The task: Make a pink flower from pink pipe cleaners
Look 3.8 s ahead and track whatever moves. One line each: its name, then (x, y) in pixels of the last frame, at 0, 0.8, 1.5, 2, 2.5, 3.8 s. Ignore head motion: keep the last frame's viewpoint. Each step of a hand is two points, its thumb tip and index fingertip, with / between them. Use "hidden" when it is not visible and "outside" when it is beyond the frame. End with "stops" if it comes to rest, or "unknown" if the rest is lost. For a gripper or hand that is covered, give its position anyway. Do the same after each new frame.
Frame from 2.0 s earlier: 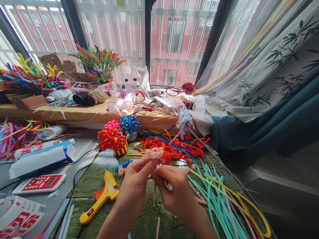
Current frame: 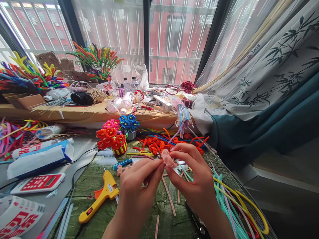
pink pipe cleaner flower: (167, 159) (167, 159) (166, 148) (165, 153) (175, 159) (163, 173)
left hand: (165, 170)/(170, 166) (164, 168)/(167, 166) (163, 166)/(163, 166) (169, 171)/(170, 170) (171, 174)/(172, 185) (159, 169)/(157, 176)
right hand: (168, 165)/(167, 160) (167, 164)/(166, 160) (169, 158)/(169, 160) (165, 159)/(161, 156) (169, 165)/(170, 164) (163, 170)/(160, 178)

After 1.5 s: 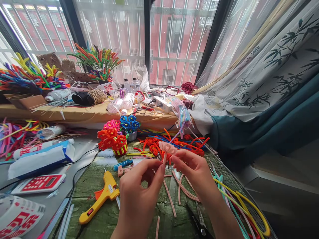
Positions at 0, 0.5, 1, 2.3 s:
pink pipe cleaner flower: (167, 149) (166, 153) (176, 159) (164, 173)
left hand: (164, 167)/(164, 167) (170, 171)/(171, 171) (172, 175)/(173, 185) (160, 170)/(159, 177)
right hand: (170, 158)/(170, 160) (166, 160)/(162, 156) (170, 165)/(171, 164) (164, 171)/(161, 179)

